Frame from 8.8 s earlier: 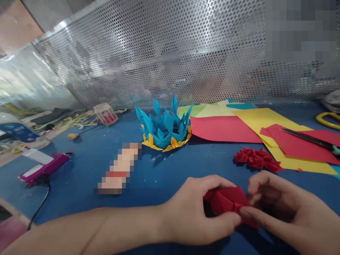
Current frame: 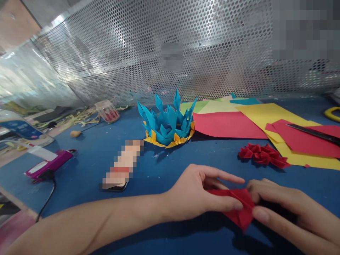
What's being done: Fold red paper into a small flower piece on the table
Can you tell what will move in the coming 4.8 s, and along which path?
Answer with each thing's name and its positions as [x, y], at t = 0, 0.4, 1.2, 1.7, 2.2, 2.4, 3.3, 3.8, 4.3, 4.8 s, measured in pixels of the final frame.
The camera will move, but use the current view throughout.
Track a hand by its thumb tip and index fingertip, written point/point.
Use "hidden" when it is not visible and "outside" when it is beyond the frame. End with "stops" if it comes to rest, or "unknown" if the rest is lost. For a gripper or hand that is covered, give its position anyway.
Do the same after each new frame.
folded red paper piece: [239, 206] [239, 210] [244, 203] [245, 203] [234, 187] [236, 185] [244, 207] [245, 203] [239, 199] [240, 211]
left hand: [256, 222]/[247, 183] [258, 215]/[249, 192] [258, 208]/[247, 190] [260, 211]/[232, 191] [247, 184]/[216, 174] [242, 175]/[223, 159] [257, 215]/[247, 198] [260, 214]/[231, 198] [257, 201]/[221, 191] [262, 206]/[223, 197]
right hand: [243, 205]/[244, 211] [241, 211]/[247, 225] [235, 198]/[243, 205] [243, 194]/[243, 200] [249, 194]/[238, 176] [245, 192]/[237, 183] [247, 202]/[251, 206] [238, 207]/[243, 208] [238, 195]/[243, 197] [242, 200]/[240, 208]

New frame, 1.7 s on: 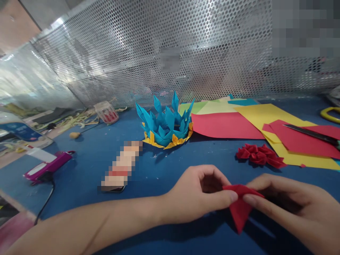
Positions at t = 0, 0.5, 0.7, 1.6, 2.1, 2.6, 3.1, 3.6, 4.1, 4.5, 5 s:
folded red paper piece: [241, 203] [231, 187] [232, 185] [241, 207] [241, 203] [235, 199] [236, 211] [237, 196] [237, 199] [236, 199] [241, 199]
left hand: [255, 211]/[229, 191] [242, 185]/[212, 175] [238, 176]/[220, 160] [252, 215]/[242, 198] [254, 214]/[227, 198] [252, 201]/[218, 192] [256, 206]/[220, 197] [252, 216]/[232, 189] [249, 223]/[232, 192] [250, 224]/[236, 193] [250, 225]/[237, 203]
right hand: [239, 194]/[240, 200] [245, 194]/[235, 176] [241, 192]/[234, 183] [243, 202]/[248, 206] [234, 207]/[240, 209] [235, 196]/[240, 197] [238, 201]/[237, 208] [244, 196]/[235, 186] [247, 204]/[237, 184] [246, 201]/[232, 183] [240, 202]/[234, 180]

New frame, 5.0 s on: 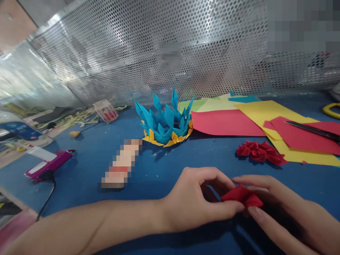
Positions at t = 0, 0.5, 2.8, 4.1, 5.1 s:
folded red paper piece: [242, 196] [233, 191] [241, 186] [240, 188] [235, 192]
left hand: [250, 222]/[237, 200] [238, 202]/[229, 189] [259, 218]/[243, 195] [257, 220]/[238, 220] [246, 199]/[238, 198]
right hand: [241, 199]/[234, 178] [244, 200]/[237, 180] [238, 191]/[236, 188] [244, 197]/[240, 175] [238, 196]/[237, 179]

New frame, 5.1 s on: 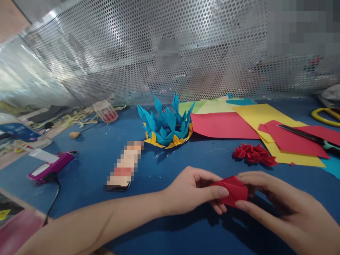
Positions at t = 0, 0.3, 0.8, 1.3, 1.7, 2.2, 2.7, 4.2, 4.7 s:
folded red paper piece: [232, 191] [228, 199] [231, 203] [227, 201] [208, 197] [206, 197] [206, 203] [201, 190] [205, 197]
left hand: [242, 198]/[235, 197] [236, 206]/[224, 204] [232, 206]/[222, 208] [235, 196]/[228, 208] [223, 205]/[205, 195] [218, 194]/[207, 208] [216, 208]/[197, 210] [217, 208]/[205, 202] [211, 207]/[202, 202]
right hand: [235, 194]/[234, 179] [233, 206]/[231, 184] unknown

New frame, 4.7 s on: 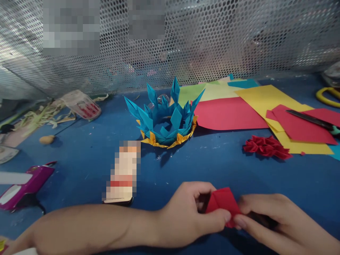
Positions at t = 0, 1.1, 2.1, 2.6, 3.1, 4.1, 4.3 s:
folded red paper piece: [224, 206] [229, 202] [230, 213] [229, 216] [228, 208] [225, 199] [222, 197]
left hand: [237, 224]/[223, 214] [239, 228]/[224, 203] [245, 238]/[230, 223] [240, 222]/[227, 226] [251, 227]/[220, 215] [237, 191]/[228, 176] [236, 191]/[226, 175]
right hand: [227, 207]/[244, 228] [246, 215]/[233, 201] [238, 211]/[237, 203] [242, 228]/[244, 203] [235, 207]/[232, 189] [234, 204]/[231, 189] [234, 203]/[232, 194]

